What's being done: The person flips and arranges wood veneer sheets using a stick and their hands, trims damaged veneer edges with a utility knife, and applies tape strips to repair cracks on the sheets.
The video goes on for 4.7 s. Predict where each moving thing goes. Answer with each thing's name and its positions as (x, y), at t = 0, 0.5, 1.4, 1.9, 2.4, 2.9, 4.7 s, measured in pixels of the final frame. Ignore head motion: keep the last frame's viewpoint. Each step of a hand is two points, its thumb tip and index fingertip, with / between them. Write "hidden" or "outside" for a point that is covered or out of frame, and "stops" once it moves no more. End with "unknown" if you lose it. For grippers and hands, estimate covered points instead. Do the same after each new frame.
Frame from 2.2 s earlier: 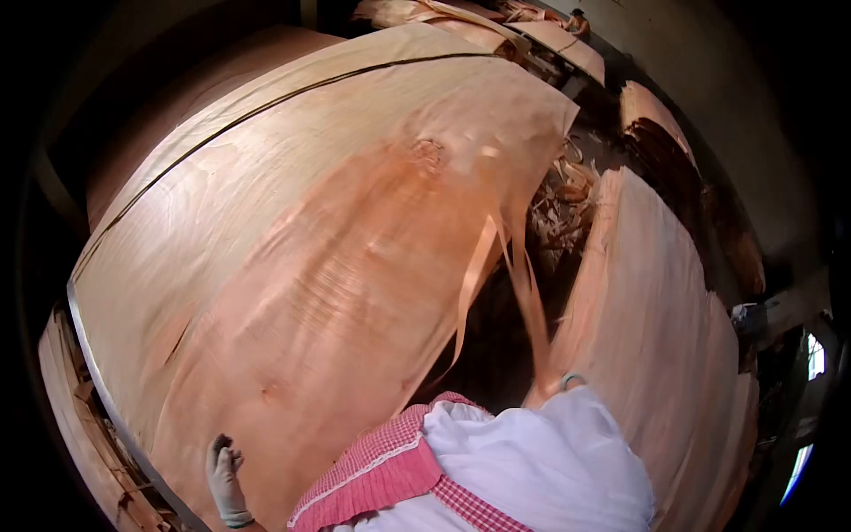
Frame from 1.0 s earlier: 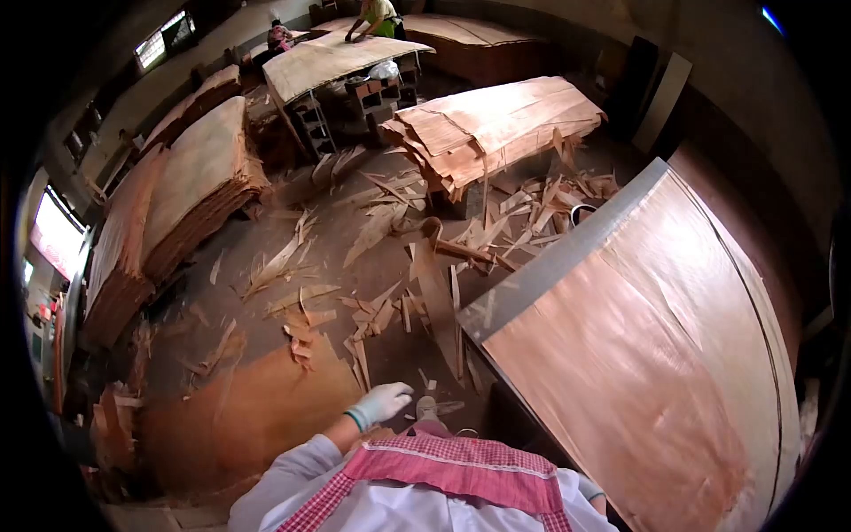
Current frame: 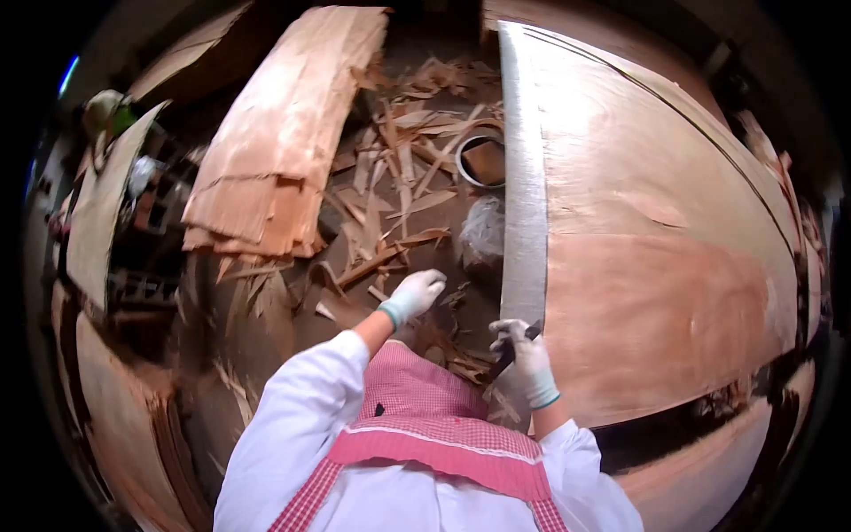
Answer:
dark utility knife: (516, 347) (462, 286) (451, 258) (453, 232) (456, 207) (455, 249) hidden
long white tape strip: hidden hidden (420, 271) (459, 268) (447, 181) (460, 190) (493, 348)
left hand: (442, 284)/(443, 280) (466, 201)/(471, 195) (431, 243)/(455, 236) (437, 219)/(445, 228) (446, 150)/(453, 166) (465, 148)/(464, 150) (512, 221)/(519, 213)
right hand: (514, 321)/(496, 329) (454, 276)/(445, 282) (445, 253)/(450, 260) (459, 316)/(484, 303) (451, 195)/(456, 204) (457, 241)/(464, 249) (465, 485)/(467, 490)

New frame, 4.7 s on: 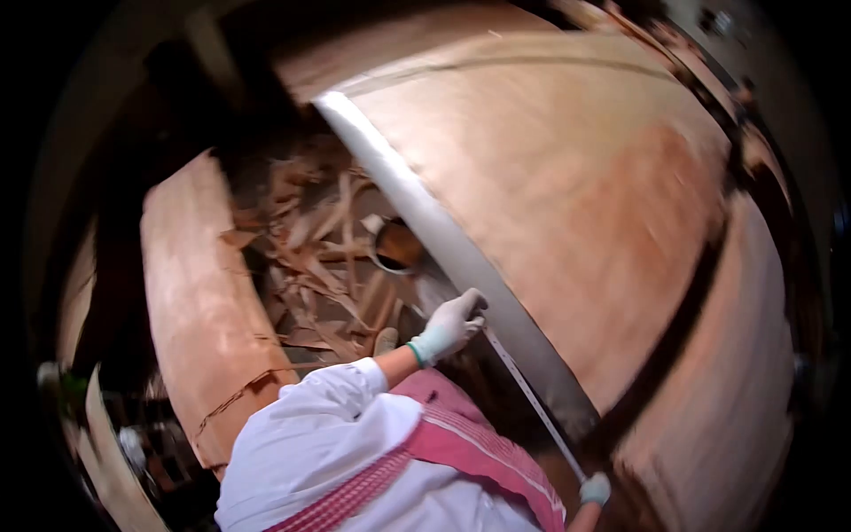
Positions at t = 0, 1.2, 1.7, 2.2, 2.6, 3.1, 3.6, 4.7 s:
dark utility knife: hidden (579, 250) (576, 197) (564, 187) (587, 188) (634, 194) (730, 413) (755, 265)
long white tape strip: (532, 396) (549, 308) (536, 250) (555, 239) (554, 234) (606, 244) (672, 386) (753, 258)
left hand: (481, 317)/(480, 305) (533, 250)/(533, 230) (523, 195)/(519, 183) (539, 202)/(538, 184) (539, 201)/(539, 185) (581, 216)/(582, 204) (622, 215)/(615, 200) (752, 243)/(750, 243)
right hand: (587, 478)/(591, 479) (565, 251)/(569, 255) (557, 176)/(558, 182) (558, 192)/(561, 196) (580, 193)/(582, 197) (625, 191)/(632, 199) (731, 403)/(732, 403) (754, 262)/(752, 261)

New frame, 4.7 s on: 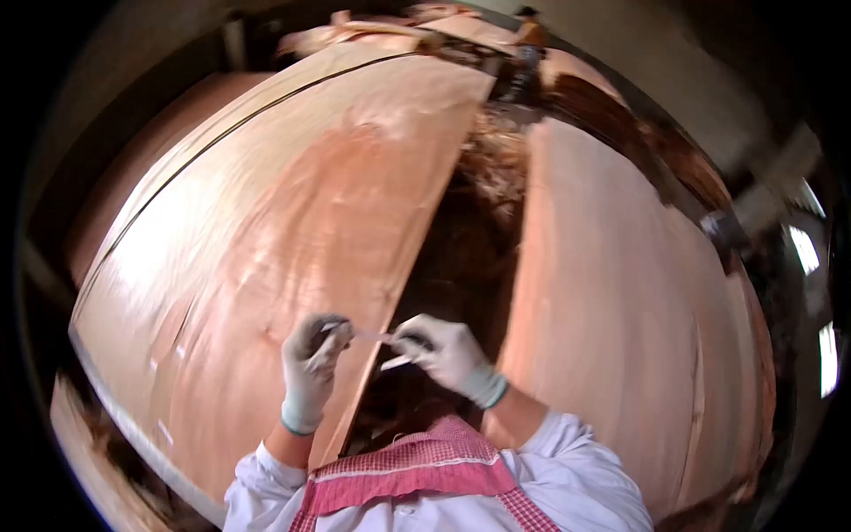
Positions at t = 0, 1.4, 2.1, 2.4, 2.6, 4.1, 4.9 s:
dark utility knife: (414, 342) (246, 251) (265, 191) (323, 147) (395, 119) (390, 100) (419, 95)
long white tape strip: (382, 342) (290, 281) (295, 238) (298, 198) (376, 148) (406, 112) (405, 96)
left hand: (342, 328)/(345, 325) (211, 283)/(188, 276) (265, 216)/(255, 206) (276, 190)/(268, 185) (368, 128)/(361, 124) (367, 103)/(361, 99) (390, 91)/(383, 90)
right hand: (401, 342)/(403, 335) (243, 256)/(249, 254) (265, 195)/(270, 192) (311, 150)/(318, 152) (383, 119)/(386, 122) (388, 100)/(391, 100) (404, 86)/(407, 89)

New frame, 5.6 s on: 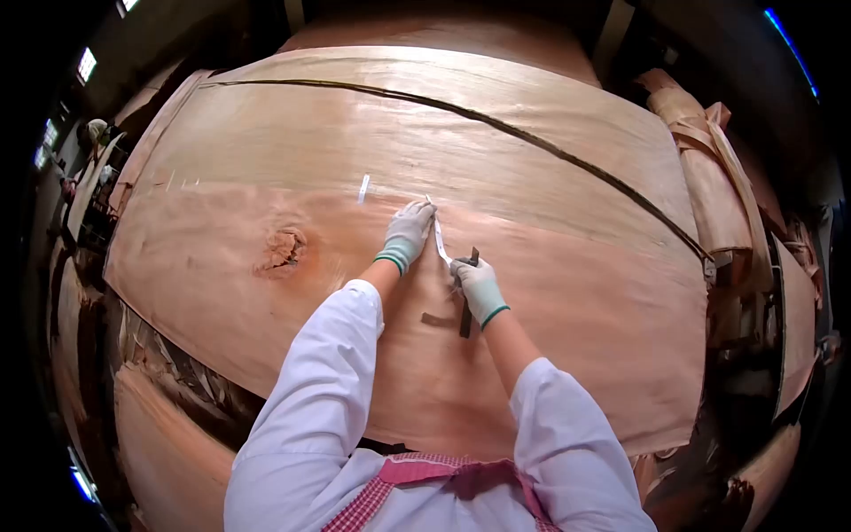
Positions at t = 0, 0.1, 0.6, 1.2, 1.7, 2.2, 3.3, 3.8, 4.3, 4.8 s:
dark utility knife: (469, 294) (469, 295) (514, 227) (463, 250) (475, 234) (530, 202) (655, 260) (682, 263) (696, 282) hidden
long white tape strip: (445, 258) (446, 257) (484, 215) (440, 211) (449, 223) (510, 203) (644, 259) (674, 262) (691, 280) hidden
left hand: (432, 218)/(434, 207) (431, 211)/(431, 204) (428, 211)/(421, 193) (432, 187)/(429, 182) (441, 204)/(435, 188) (441, 204)/(434, 189) (618, 255)/(628, 246) (651, 268)/(651, 256) (687, 279)/(691, 270) (701, 280)/(706, 272)
right hand: (454, 261)/(453, 264) (453, 262)/(453, 267) (492, 221)/(495, 226) (444, 220)/(443, 225) (456, 229)/(461, 238) (516, 207)/(522, 210) (650, 260)/(655, 262) (679, 267)/(681, 268) (692, 282)/(693, 286) (702, 279)/(701, 283)

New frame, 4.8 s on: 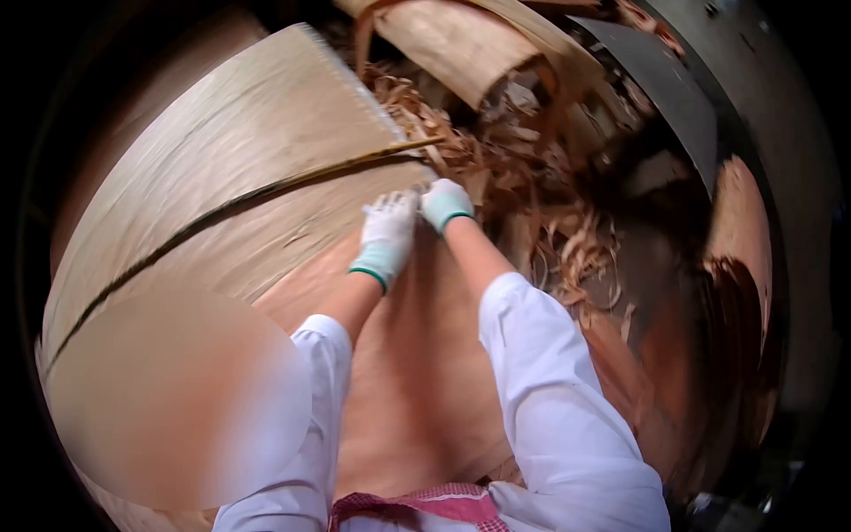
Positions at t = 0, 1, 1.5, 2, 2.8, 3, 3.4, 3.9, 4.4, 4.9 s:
dark utility knife: hidden hidden hidden (694, 259) (633, 82) (610, 64) (602, 66) (590, 67) (599, 67) (588, 15)
pale creased veneer sheet: (552, 47) (552, 47) (552, 47) (552, 47) (552, 47) (549, 29) (522, 24) (519, 19) (499, 27) (505, 6)

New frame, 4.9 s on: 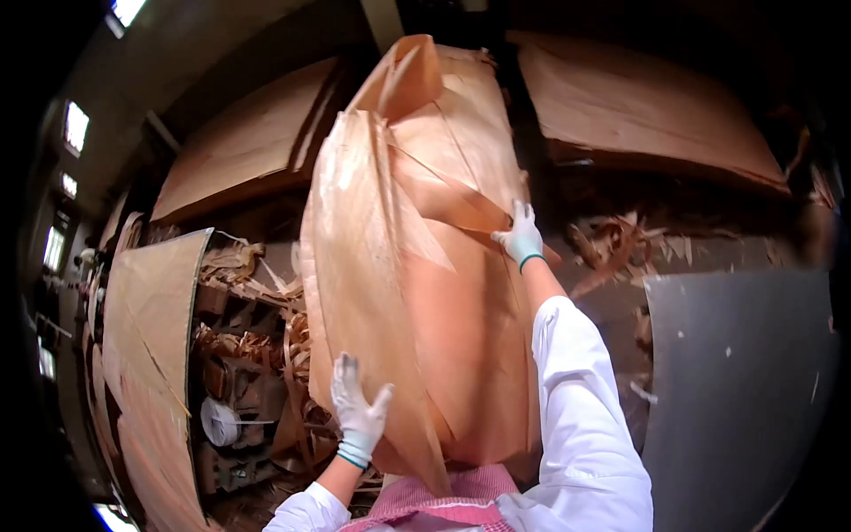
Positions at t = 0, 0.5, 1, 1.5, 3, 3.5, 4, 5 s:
dark utility knife: (621, 349) (692, 161) hidden hidden hidden hidden hidden (118, 402)
long reddish veneer piece with a knot: (455, 199) (511, 125) (607, 454) hidden outside (159, 512) (143, 477) (126, 397)
pale creased veneer sheet: (362, 286) (360, 289) (358, 308) (358, 308) hidden hidden hidden hidden
left hand: (388, 388)/(350, 357) (404, 387)/(370, 358) (349, 453)/(341, 395) outside unknown
right hand: (500, 229)/(515, 206) (677, 157)/(675, 147) unknown

